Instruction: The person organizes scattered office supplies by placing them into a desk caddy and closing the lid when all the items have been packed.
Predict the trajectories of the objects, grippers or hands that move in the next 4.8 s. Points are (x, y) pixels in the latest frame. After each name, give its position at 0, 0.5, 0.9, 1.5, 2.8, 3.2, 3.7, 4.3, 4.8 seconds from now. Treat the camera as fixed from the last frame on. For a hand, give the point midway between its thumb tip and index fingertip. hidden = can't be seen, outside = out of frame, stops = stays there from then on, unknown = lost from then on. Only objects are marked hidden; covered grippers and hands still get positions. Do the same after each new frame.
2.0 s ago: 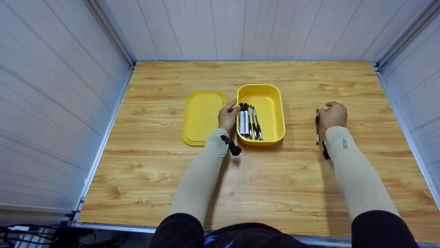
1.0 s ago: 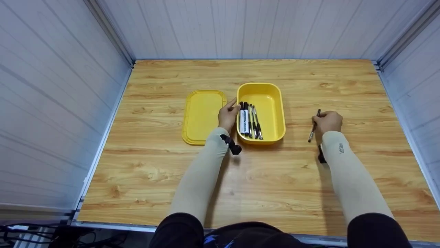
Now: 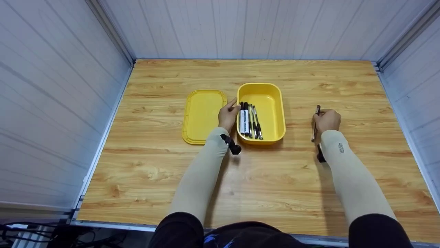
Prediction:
black and clear pen: (316, 123) (312, 118) (306, 113) (301, 112) (289, 112) (286, 112) (284, 112) (278, 111) (274, 111)
right hand: (314, 112) (310, 106) (304, 102) (299, 100) (286, 99) (282, 99) (280, 100) (274, 98) (270, 99)

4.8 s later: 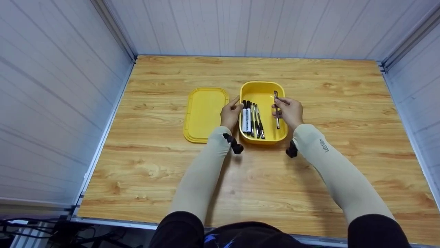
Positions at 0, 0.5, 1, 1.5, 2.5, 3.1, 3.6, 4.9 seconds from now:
black and clear pen: (277, 110) (274, 111) (270, 113) (267, 115) (264, 117) (265, 118) stops
right hand: (273, 98) (271, 99) (266, 103) (262, 105) (261, 107) (261, 108) (259, 112) (280, 92)

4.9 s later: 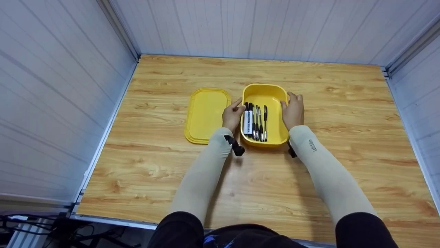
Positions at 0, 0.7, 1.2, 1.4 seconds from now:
left hand: (241, 100) (241, 100) (241, 100) (231, 99)

